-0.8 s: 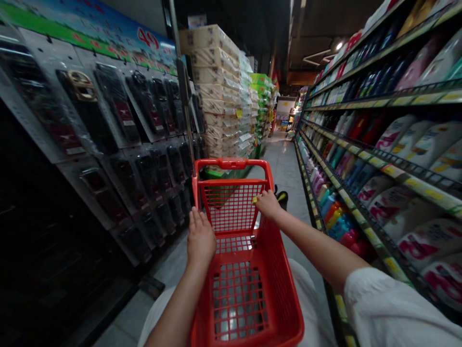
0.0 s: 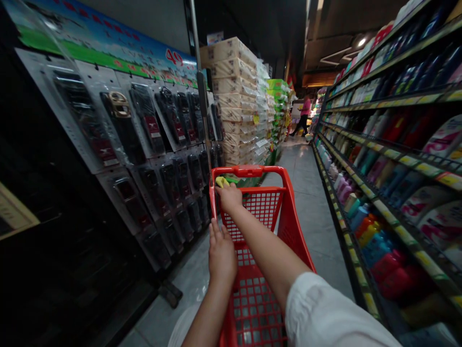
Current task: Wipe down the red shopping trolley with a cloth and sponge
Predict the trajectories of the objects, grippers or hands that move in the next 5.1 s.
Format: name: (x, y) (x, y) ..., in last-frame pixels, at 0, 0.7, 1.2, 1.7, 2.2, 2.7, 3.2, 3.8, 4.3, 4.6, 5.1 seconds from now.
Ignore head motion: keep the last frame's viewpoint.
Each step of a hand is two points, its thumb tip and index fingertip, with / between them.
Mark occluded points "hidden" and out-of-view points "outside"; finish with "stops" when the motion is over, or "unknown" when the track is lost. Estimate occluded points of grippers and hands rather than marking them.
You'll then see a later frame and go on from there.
red shopping trolley: (254, 249) (261, 252) (264, 254) (259, 250) (255, 248) (259, 248) (262, 249) (260, 254) (260, 259) (262, 261) (264, 261)
grey and yellow cloth with sponge: (225, 181) (287, 183) (288, 243) (262, 202) (277, 215) (263, 229) (239, 248) (262, 247) (281, 237) (283, 230) (283, 210)
left hand: (221, 245)/(222, 226) (223, 240)/(223, 222) (225, 240)/(224, 222) (222, 242)/(225, 223) (225, 241)/(223, 224) (232, 239)/(224, 224) (231, 240)/(226, 223) (229, 240)/(225, 222) stops
right hand: (220, 192)/(217, 191) (287, 189)/(286, 192) (282, 230)/(282, 229) (260, 212)/(257, 200) (275, 226)/(275, 215) (265, 240)/(258, 230) (237, 255)/(233, 253) (258, 261)/(253, 254) (266, 248)/(266, 247) (283, 248)/(280, 247) (286, 220)/(286, 222)

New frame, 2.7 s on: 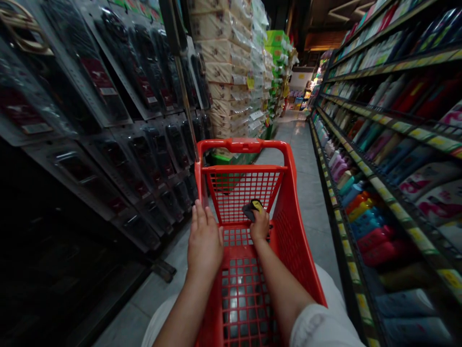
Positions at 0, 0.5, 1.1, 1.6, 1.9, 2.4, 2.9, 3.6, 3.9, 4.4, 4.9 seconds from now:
red shopping trolley: (249, 233) (252, 234) (251, 240) (251, 246) (253, 249) (255, 248) (258, 248) (257, 247) (257, 246) (260, 248) (263, 247)
grey and yellow cloth with sponge: (254, 209) (229, 229) (253, 228) (274, 218) (277, 211) (277, 191) (278, 265) (276, 249) (288, 338) outside outside
left hand: (218, 225)/(208, 208) (217, 225)/(211, 207) (214, 227)/(210, 206) (209, 228)/(209, 207) (208, 228)/(207, 208) (210, 228)/(210, 208) (216, 227)/(211, 207) (215, 227)/(210, 207) (218, 227)/(212, 206) (210, 253)/(200, 231) (211, 245)/(206, 225)
right hand: (256, 221)/(249, 210) (226, 237)/(222, 234) (249, 241)/(244, 234) (257, 230)/(257, 228) (276, 230)/(272, 229) (281, 201)/(280, 204) (298, 289)/(288, 285) (289, 261)/(287, 260) outside outside outside

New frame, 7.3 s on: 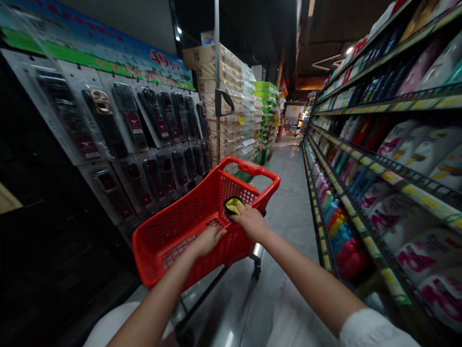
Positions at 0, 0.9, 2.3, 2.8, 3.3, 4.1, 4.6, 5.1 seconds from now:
red shopping trolley: (206, 227) (213, 225) hidden (220, 215) stops
grey and yellow cloth with sponge: (235, 206) (273, 166) (278, 193) (277, 188) (274, 195) (250, 215) (253, 205) (245, 210)
left hand: (228, 230)/(225, 237) (230, 236)/(221, 246) unknown
right hand: (237, 219)/(229, 217) (267, 177)/(266, 171) (267, 201)/(274, 187) (271, 199)/(281, 184) (265, 202)/(272, 187) (248, 225)/(244, 212) (253, 219)/(245, 203) (249, 225)/(236, 212)

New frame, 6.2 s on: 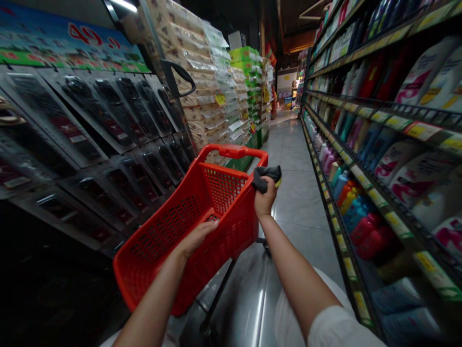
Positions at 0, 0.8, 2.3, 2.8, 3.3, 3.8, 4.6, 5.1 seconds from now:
red shopping trolley: (199, 227) (200, 222) (205, 214) (203, 215) (200, 215) (199, 217) (194, 222) (194, 222)
grey and yellow cloth with sponge: (267, 177) (264, 193) (252, 240) (243, 248) (246, 240) (246, 225) (247, 193) (255, 206)
left hand: (222, 224)/(227, 228) (223, 220)/(228, 225) (224, 213)/(227, 219) (225, 213)/(228, 219) (222, 214)/(225, 220) (223, 218)/(226, 224) (217, 213)/(228, 223) (213, 210)/(229, 224)
right hand: (262, 186)/(263, 177) (252, 202)/(260, 187) (237, 242)/(248, 232) (234, 248)/(246, 236) (240, 243)/(241, 234) unknown

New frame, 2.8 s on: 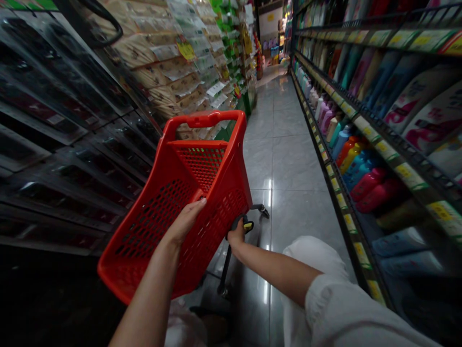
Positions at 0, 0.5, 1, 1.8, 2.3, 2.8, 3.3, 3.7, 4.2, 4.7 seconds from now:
red shopping trolley: (185, 205) (182, 206) (179, 210) (174, 217) (176, 215) (176, 214) (180, 212) (178, 212) (176, 209) (175, 208)
grey and yellow cloth with sponge: (243, 225) (244, 217) (242, 204) (236, 170) (248, 183) (244, 170) (241, 180) (230, 199) (230, 196) (228, 207)
left hand: (211, 199)/(218, 203) (208, 200)/(215, 204) (209, 205)/(217, 210) (200, 201)/(218, 208) (197, 198)/(221, 209) (199, 198)/(220, 209) (198, 197)/(221, 209) (197, 196)/(218, 209) stops

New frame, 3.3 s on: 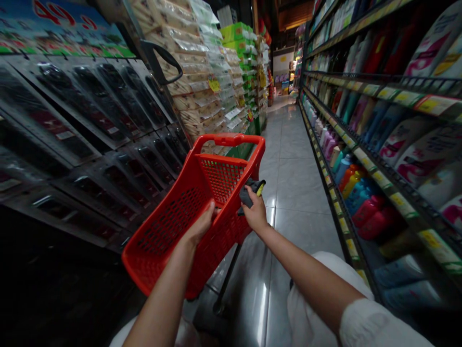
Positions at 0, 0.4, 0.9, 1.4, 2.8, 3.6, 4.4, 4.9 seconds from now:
grey and yellow cloth with sponge: (251, 192) (241, 207) (240, 205) (237, 215) (242, 215) (244, 202) (245, 200) (240, 199)
right hand: (243, 206)/(244, 188) (242, 227)/(230, 211) (244, 220)/(233, 206) (225, 234)/(234, 210) (237, 211)/(240, 202) (239, 210)/(241, 198) (242, 212)/(239, 196) (236, 206)/(231, 197)

